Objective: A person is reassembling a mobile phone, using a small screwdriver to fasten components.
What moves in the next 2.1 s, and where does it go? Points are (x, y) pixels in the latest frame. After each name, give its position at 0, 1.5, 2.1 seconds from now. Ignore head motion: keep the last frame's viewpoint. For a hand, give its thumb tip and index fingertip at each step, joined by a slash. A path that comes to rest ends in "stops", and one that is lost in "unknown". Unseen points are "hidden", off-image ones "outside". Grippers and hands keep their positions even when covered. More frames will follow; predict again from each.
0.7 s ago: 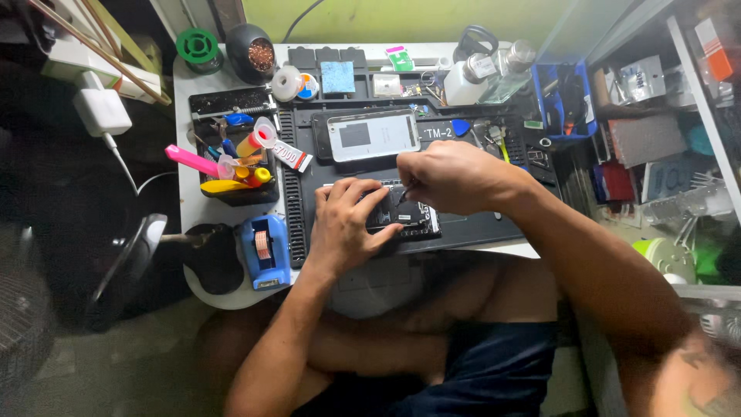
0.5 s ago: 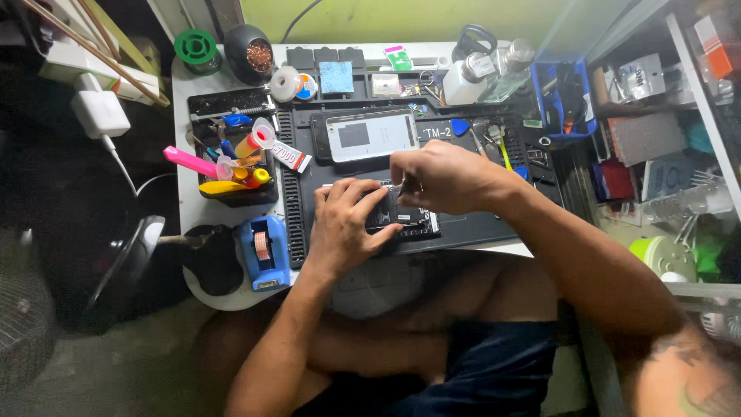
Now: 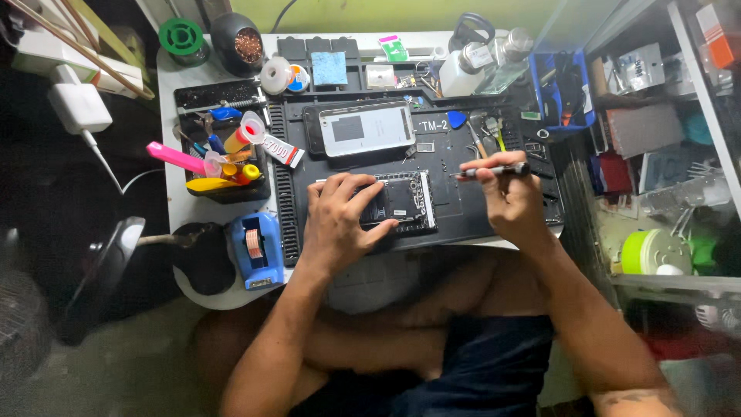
small black and silver screwdriver: (496, 170) (447, 173) (446, 173)
left hand: (393, 224)/(380, 187) (390, 189)/(397, 178) (388, 189)/(391, 182)
right hand: (474, 171)/(478, 170) (441, 169)/(446, 165) (443, 168)/(447, 165)

